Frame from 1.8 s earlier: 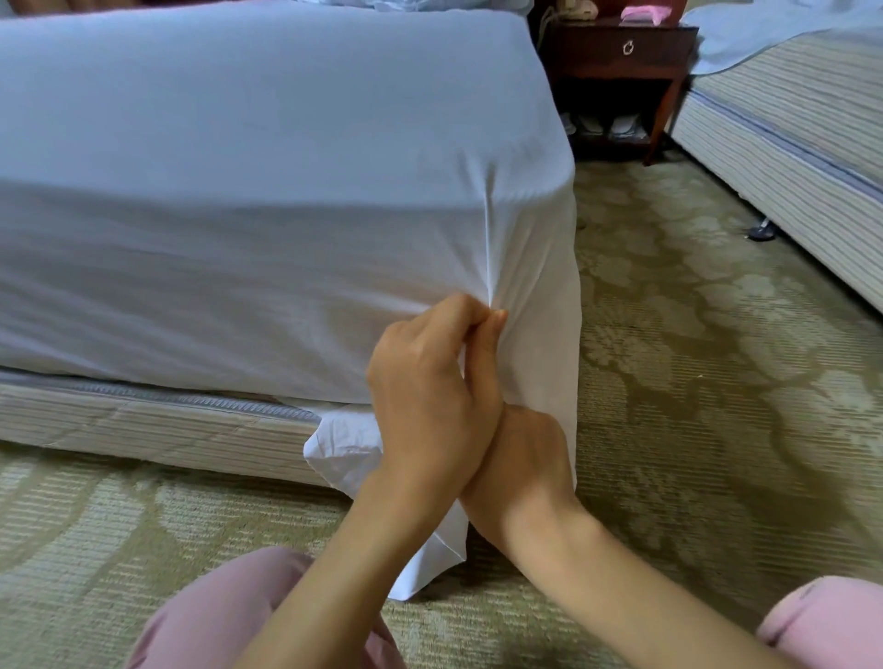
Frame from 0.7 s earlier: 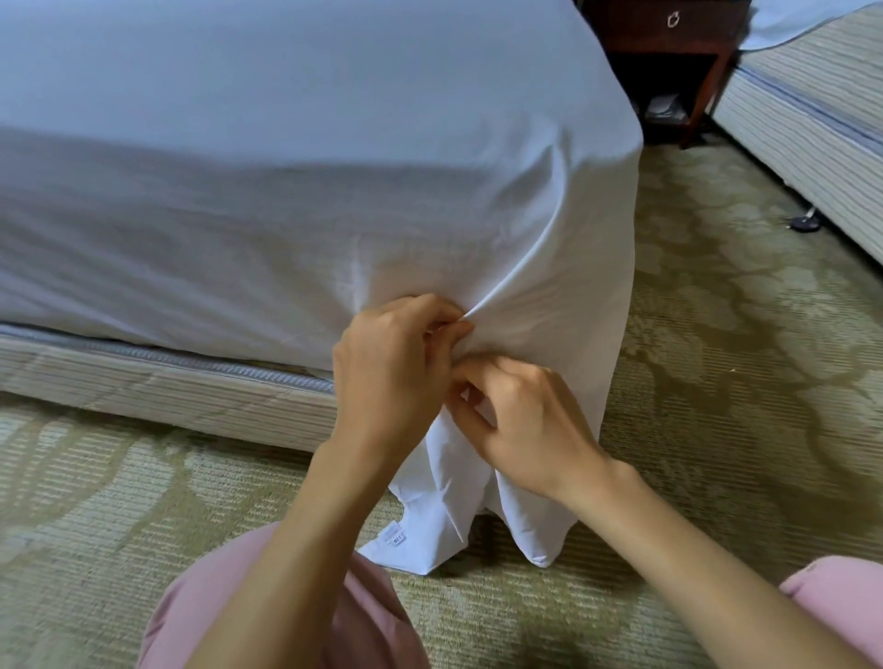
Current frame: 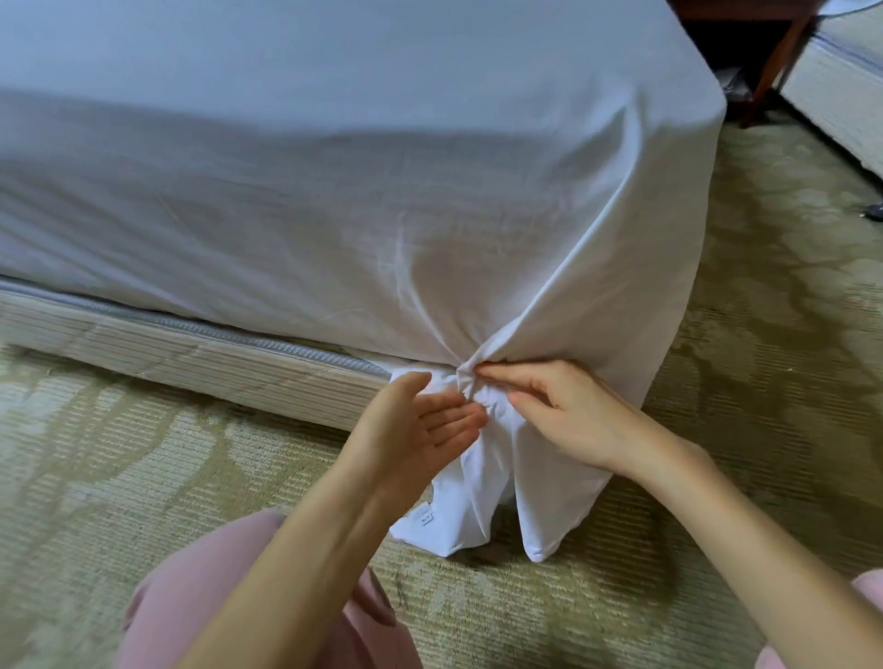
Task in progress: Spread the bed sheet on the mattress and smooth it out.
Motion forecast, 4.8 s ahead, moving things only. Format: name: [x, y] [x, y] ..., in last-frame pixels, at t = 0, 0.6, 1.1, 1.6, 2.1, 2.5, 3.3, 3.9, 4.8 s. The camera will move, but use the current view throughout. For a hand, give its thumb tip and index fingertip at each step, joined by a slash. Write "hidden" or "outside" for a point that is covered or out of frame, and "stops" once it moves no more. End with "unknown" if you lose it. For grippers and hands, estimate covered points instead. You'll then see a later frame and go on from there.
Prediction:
white bed sheet: [379, 193] [402, 204] [418, 191] [430, 155] [408, 148] [386, 154] [364, 164] [387, 142] [528, 130]
left hand: [432, 382]/[471, 398] [419, 311]/[456, 359] [428, 299]/[455, 315] [492, 376]/[481, 336] [385, 321]/[388, 352] [395, 309]/[387, 305] [511, 370]/[510, 344] [579, 375]/[589, 356] [593, 320]/[620, 315]
right hand: [507, 386]/[465, 356] [516, 410]/[486, 368] [570, 359]/[546, 327] [596, 274]/[565, 234] [583, 297]/[562, 242] [577, 300]/[551, 243] [608, 392]/[603, 381] [629, 330]/[612, 314] [609, 210]/[589, 222]

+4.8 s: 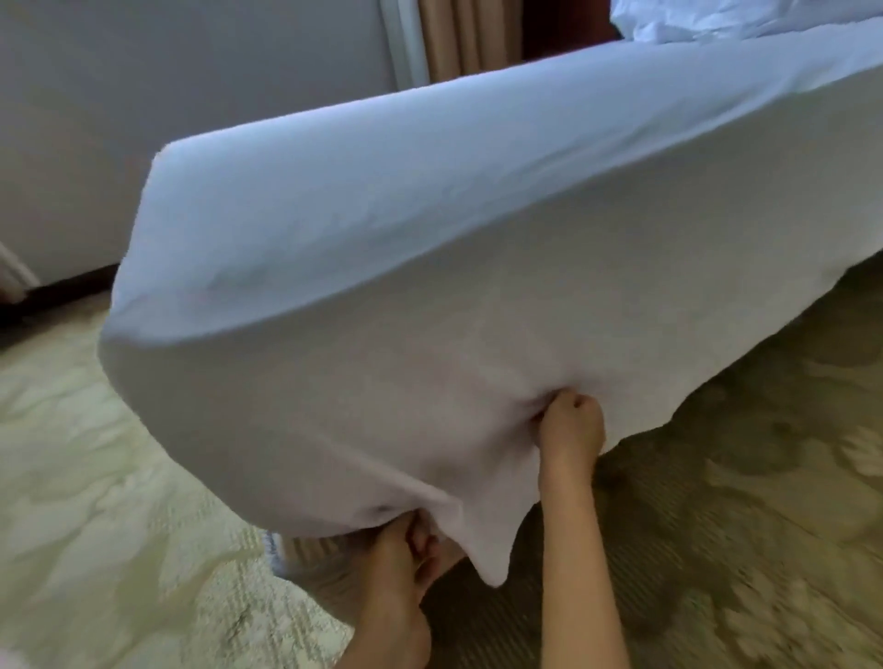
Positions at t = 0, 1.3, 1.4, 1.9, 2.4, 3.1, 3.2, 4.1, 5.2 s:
white bed sheet: [441, 276] [373, 269] [386, 277] [508, 268] [541, 263] [485, 280] [489, 289] [470, 296] [449, 254]
left hand: [423, 504]/[424, 517] [468, 478]/[478, 499] [456, 479]/[473, 507] [431, 532]/[431, 522] [410, 635]/[416, 611] [366, 515]/[376, 533] [367, 510]/[370, 521] [405, 506]/[411, 492] [404, 451]/[348, 419]
right hand: [574, 387]/[552, 391] [477, 501]/[483, 507] [508, 470]/[517, 473] [598, 371]/[598, 375] [564, 395]/[565, 413] [540, 416]/[536, 425] [556, 403]/[546, 410] [541, 406]/[535, 402] [511, 385]/[479, 340]

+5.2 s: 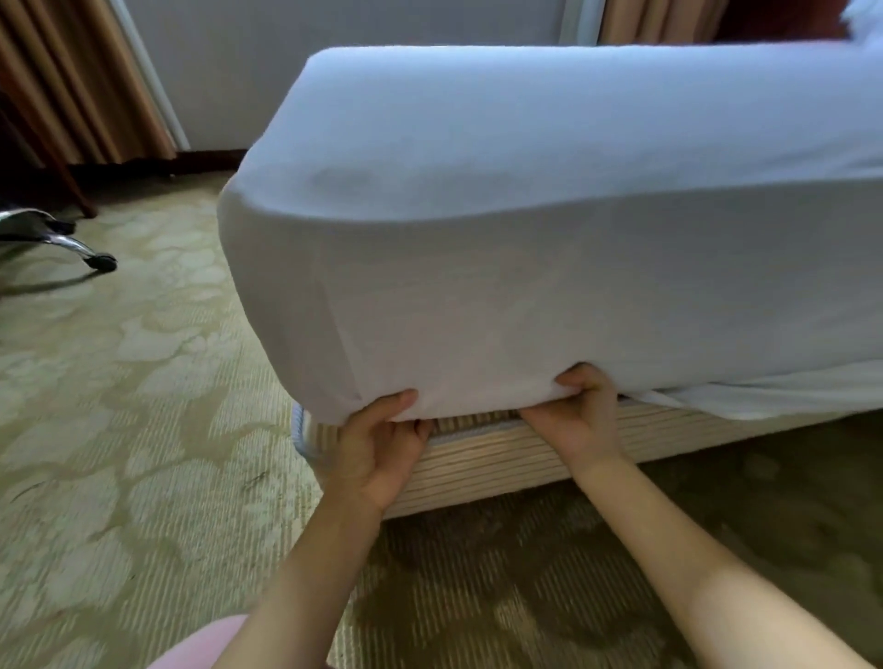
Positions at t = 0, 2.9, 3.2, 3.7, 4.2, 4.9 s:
white bed sheet: [538, 234] [787, 238] [784, 227] [754, 220] [762, 220] outside
left hand: [429, 392]/[395, 349] [762, 364]/[743, 367] [747, 339]/[767, 324] [712, 339]/[678, 358] [775, 353]/[783, 342] outside
right hand: [548, 377]/[537, 326] outside outside outside outside outside

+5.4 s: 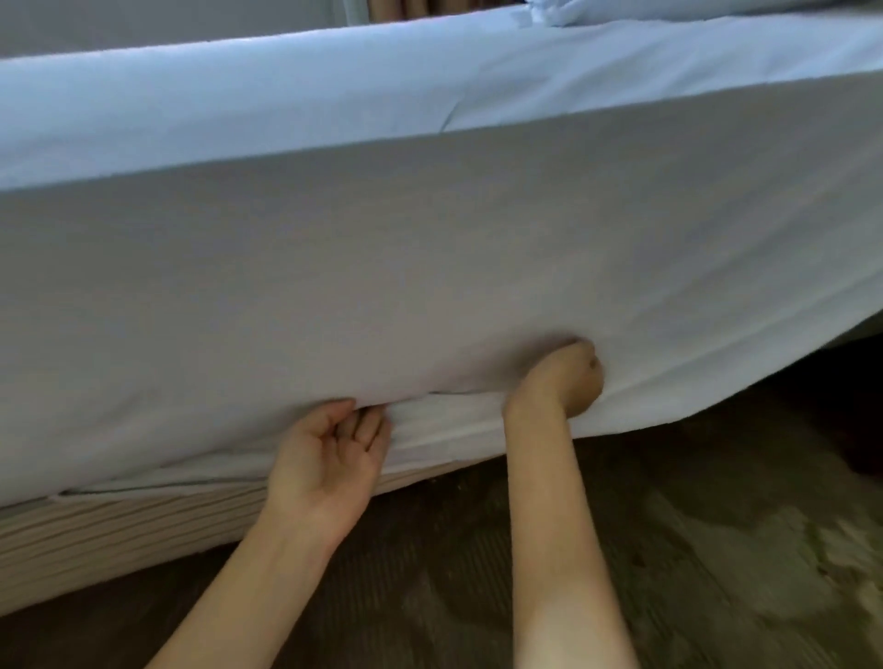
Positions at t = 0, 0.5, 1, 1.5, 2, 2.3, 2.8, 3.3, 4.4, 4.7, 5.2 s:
white bed sheet: [309, 260] [420, 254] [360, 230] [366, 213] [331, 216] [318, 225] [329, 218] [261, 227] [330, 218] [356, 226] [516, 204]

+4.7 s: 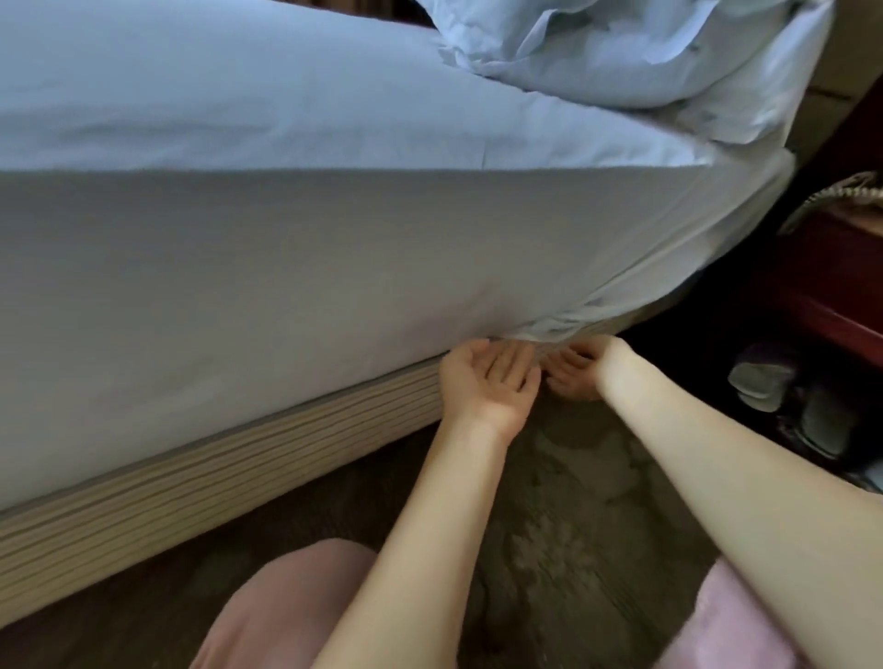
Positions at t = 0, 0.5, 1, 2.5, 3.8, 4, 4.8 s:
white bed sheet: [359, 221] [466, 214] [597, 197] [593, 212] [596, 200] [589, 201] [568, 205]
left hand: [492, 343]/[510, 337] [517, 371]/[534, 360] [637, 290]/[636, 282] [585, 306]/[575, 300] [592, 274]/[566, 253] [592, 274]/[570, 255] [581, 315]/[572, 308]
right hand: [572, 348]/[545, 346] [671, 281]/[682, 297] [649, 272]/[642, 275] [663, 262]/[646, 264] [669, 239]/[626, 252] [657, 238]/[627, 245] [655, 237]/[624, 243]

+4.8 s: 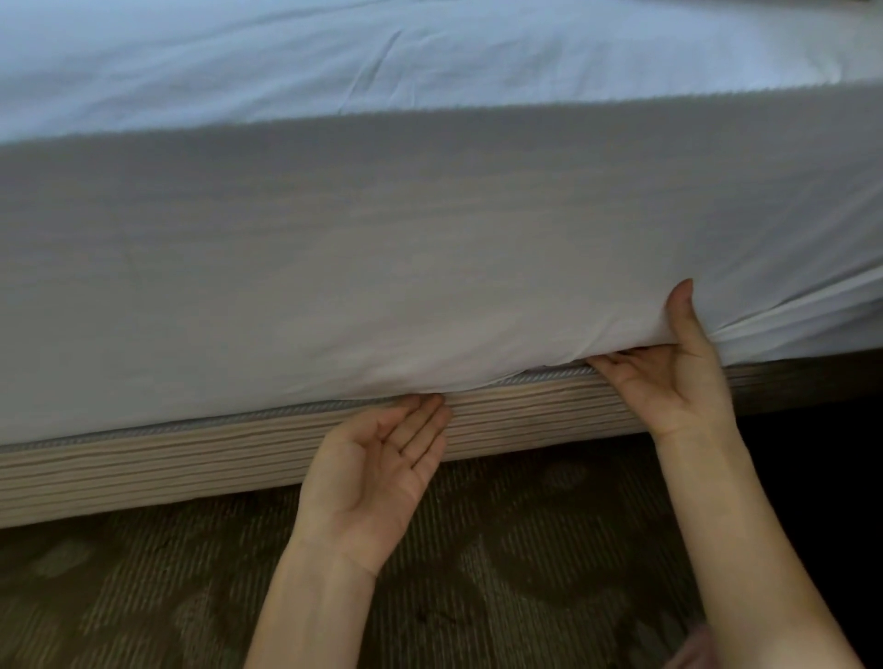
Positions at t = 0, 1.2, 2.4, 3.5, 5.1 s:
white bed sheet: [441, 207] [565, 197] [586, 192] [590, 195] [561, 200]
left hand: [413, 415]/[438, 392] [522, 387]/[541, 368] [605, 359]/[615, 334] [609, 363]/[616, 338] [646, 349]/[646, 315]
right hand: [671, 276]/[622, 279] [737, 301]/[723, 338] [751, 336]/[753, 339] [753, 328]/[746, 342] [737, 300]/[703, 295]

